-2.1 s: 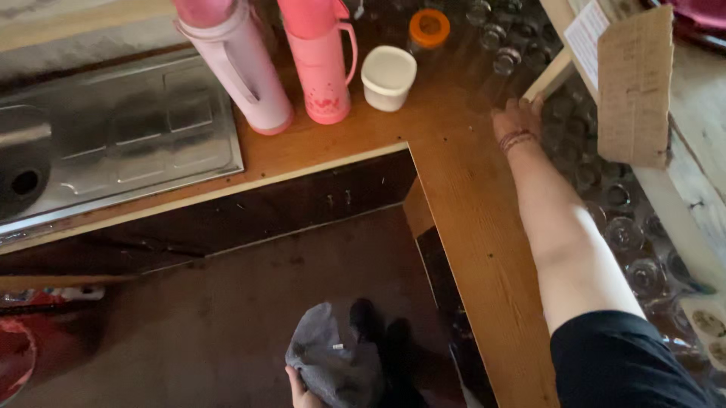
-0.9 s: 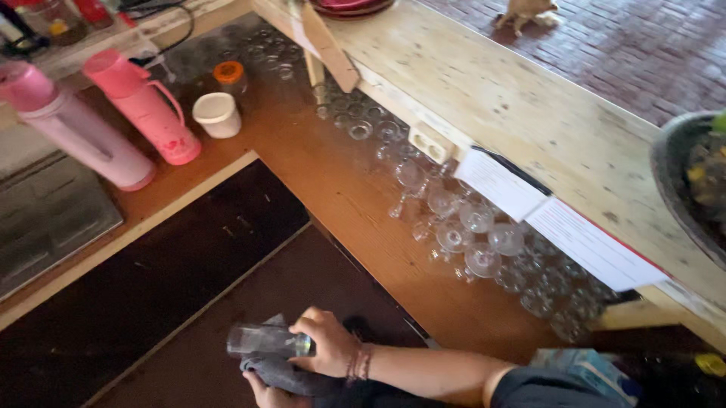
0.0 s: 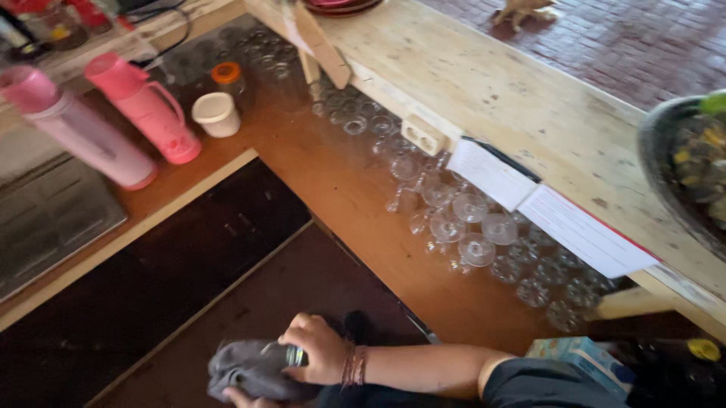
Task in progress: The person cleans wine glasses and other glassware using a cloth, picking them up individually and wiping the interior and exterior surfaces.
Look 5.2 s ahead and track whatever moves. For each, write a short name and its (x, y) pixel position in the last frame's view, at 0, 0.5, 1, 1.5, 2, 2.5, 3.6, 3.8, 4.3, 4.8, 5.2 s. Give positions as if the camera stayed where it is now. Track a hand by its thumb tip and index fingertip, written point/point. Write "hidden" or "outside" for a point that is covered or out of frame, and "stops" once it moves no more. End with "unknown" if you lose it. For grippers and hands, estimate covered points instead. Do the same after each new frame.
grey cloth: (250, 368) (277, 352) (251, 346) (254, 348) (269, 347) (240, 354) (267, 353) (261, 348) (258, 348) (255, 348) (250, 347)
clear glass tumbler: (272, 356) (263, 334) (261, 332) (261, 327) (256, 326) (264, 331) (275, 321) (279, 312) (274, 313) stops
left hand: (221, 376)/(249, 341) (233, 364)/(257, 325) (220, 363)/(239, 325) (218, 367)/(245, 327) (229, 359)/(250, 319) (207, 371)/(233, 327) (242, 340)/(259, 330) (241, 341)/(253, 332) (237, 343)/(245, 330) (239, 343)/(249, 333) (230, 344)/(242, 332)
right hand: (283, 378)/(281, 346) (288, 350)/(287, 322) (285, 352)/(283, 322) (293, 336)/(289, 320) (287, 344)/(284, 314) (298, 327)/(293, 314) (301, 332)/(283, 294) (305, 288)/(296, 281) (301, 293)/(284, 285) (297, 288)/(286, 292) (300, 312)/(285, 279)

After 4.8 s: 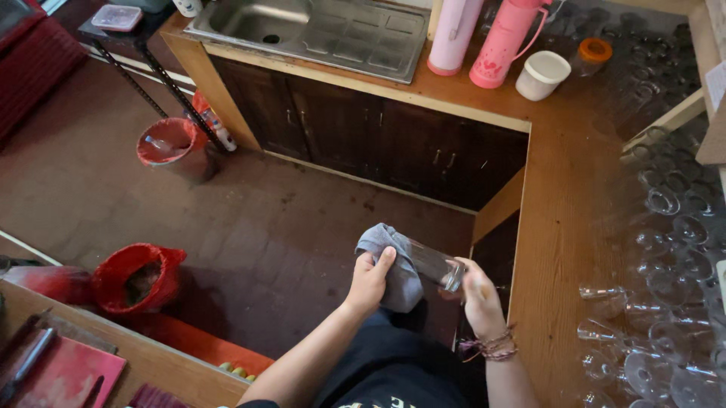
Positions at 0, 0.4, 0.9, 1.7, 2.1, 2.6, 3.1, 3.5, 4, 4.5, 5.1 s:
grey cloth: (392, 265) (390, 260) (381, 242) (382, 231) (382, 244) (390, 249) (398, 269) (392, 271) (390, 267) stops
clear glass tumbler: (428, 263) (426, 263) (417, 264) (414, 255) (410, 260) (418, 264) (420, 264) (419, 265) (419, 268) (420, 274) (427, 292)
left hand: (390, 250)/(398, 252) (384, 244)/(395, 246) (354, 234)/(398, 231) (363, 220)/(412, 223) (364, 229)/(408, 231) (371, 231)/(420, 239) (376, 246)/(416, 248) (383, 250)/(412, 249) (385, 250)/(414, 251) (382, 253)/(412, 255) (376, 278)/(393, 254)
right hand: (465, 270)/(447, 259) (450, 287)/(462, 253) (422, 304)/(442, 274) (414, 296)/(434, 271) (407, 305)/(434, 277) (436, 292)/(434, 283) (439, 286)/(431, 285) (432, 299)/(438, 281) (449, 291)/(438, 284) (455, 292)/(433, 290) (449, 332)/(480, 285)

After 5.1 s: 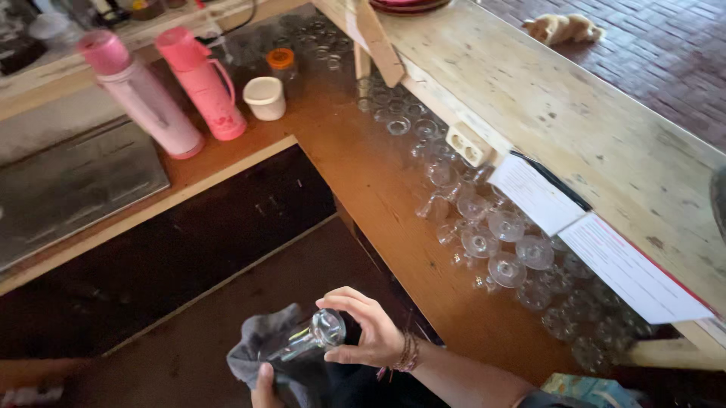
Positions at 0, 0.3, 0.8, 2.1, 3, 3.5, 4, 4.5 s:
grey cloth: (267, 346) (285, 351) (313, 350) (293, 352) (256, 350) (260, 355) (279, 359) (301, 363)
clear glass tumbler: (304, 339) (323, 331) (314, 336) (318, 344) (296, 359) (298, 351) (312, 342) (317, 343)
left hand: (265, 368)/(266, 331) (283, 358)/(295, 336) (293, 352)/(309, 334) (307, 371)/(295, 337) (246, 359)/(255, 341) (252, 357)/(254, 341) (264, 355)/(273, 339) (277, 341)/(296, 339)
right hand: (328, 361)/(317, 304) (326, 330)/(328, 294) (313, 356)/(310, 318) (317, 355)/(300, 301) (312, 382)/(299, 341) (315, 372)/(305, 333) (314, 354)/(307, 315) (317, 369)/(315, 305)

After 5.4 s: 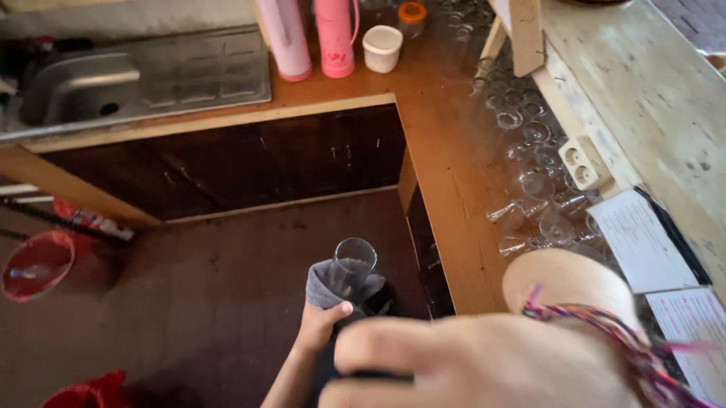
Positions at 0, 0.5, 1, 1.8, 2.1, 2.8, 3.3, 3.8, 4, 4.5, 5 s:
grey cloth: (338, 288) (339, 295) (337, 291) (341, 284) (339, 273) (338, 279) (335, 277) (343, 284) (344, 286) (334, 277) (339, 277)
clear glass tumbler: (352, 269) (350, 265) (347, 263) (369, 263) (371, 249) (349, 263) (357, 261) (370, 266) stops
left hand: (350, 304)/(343, 267) (348, 299)/(336, 262) (345, 298)/(336, 264) (363, 296)/(351, 259) (356, 278)/(348, 252) (350, 273)/(342, 263) (331, 259)/(335, 262) (340, 272)/(349, 274) (339, 268)/(348, 269) stops
right hand: outside/(410, 404) outside/(404, 366) unknown

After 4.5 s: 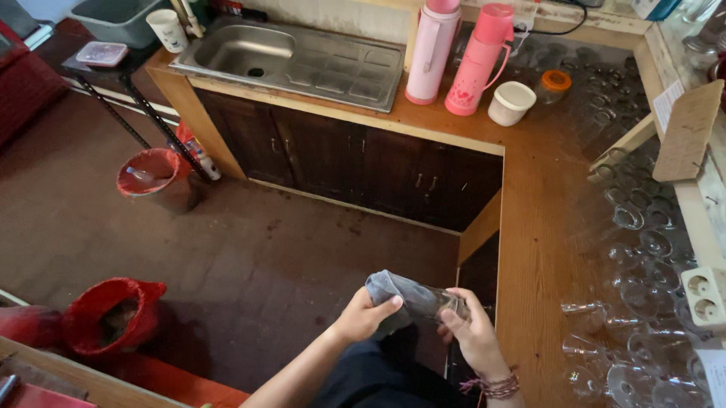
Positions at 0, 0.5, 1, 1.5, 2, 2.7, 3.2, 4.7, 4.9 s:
clear glass tumbler: (429, 303) (425, 307) (420, 298) (418, 299) (417, 304) (418, 302) (421, 303) (418, 309) (414, 300)
left hand: (397, 295)/(406, 294) (397, 292)/(402, 295) (391, 288)/(399, 287) (392, 287)/(400, 288) (391, 290)/(396, 293) (390, 290)/(397, 293) (389, 289)/(398, 290) (392, 290)/(397, 293) (387, 283)/(392, 290)
right hand: (445, 310)/(443, 294) (458, 305)/(435, 297) (441, 310)/(440, 287) (437, 306)/(437, 285) (446, 306)/(431, 296) (432, 323)/(437, 296) (424, 327)/(440, 297) (450, 300)/(426, 314) (424, 321)/(434, 295)

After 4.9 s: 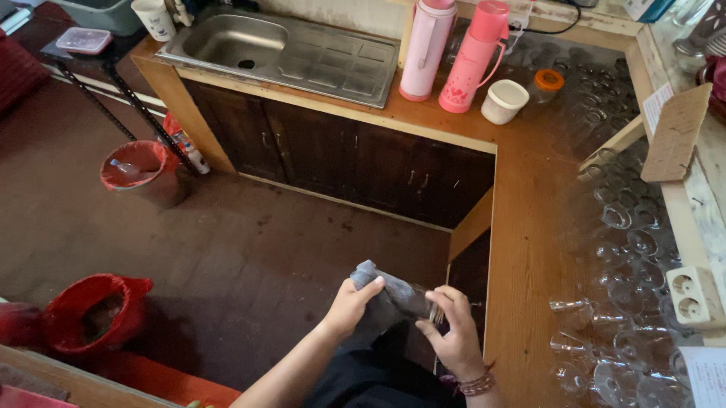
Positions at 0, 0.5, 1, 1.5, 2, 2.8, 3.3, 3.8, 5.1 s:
grey cloth: (380, 299) (386, 300) (378, 301) (380, 304) (373, 296) (357, 284) (378, 302) (395, 318) (395, 324)
clear glass tumbler: (408, 299) (415, 313) (410, 299) (411, 301) (399, 310) (391, 304) (408, 328) (435, 335) (430, 336)
left hand: (382, 281)/(387, 289) (391, 295)/(393, 299) (382, 280)/(386, 287) (382, 283)/(387, 288) (375, 293)/(380, 290) (371, 298)/(389, 291) (378, 297)/(398, 304) (378, 294)/(411, 306) (380, 292)/(415, 308)
right hand: (418, 319)/(428, 294) (447, 299)/(423, 315) (420, 322)/(433, 297) (424, 317)/(427, 298) (437, 317)/(415, 313) (403, 336)/(403, 320) (396, 342)/(420, 308) (400, 339)/(430, 310) (407, 338)/(437, 314)

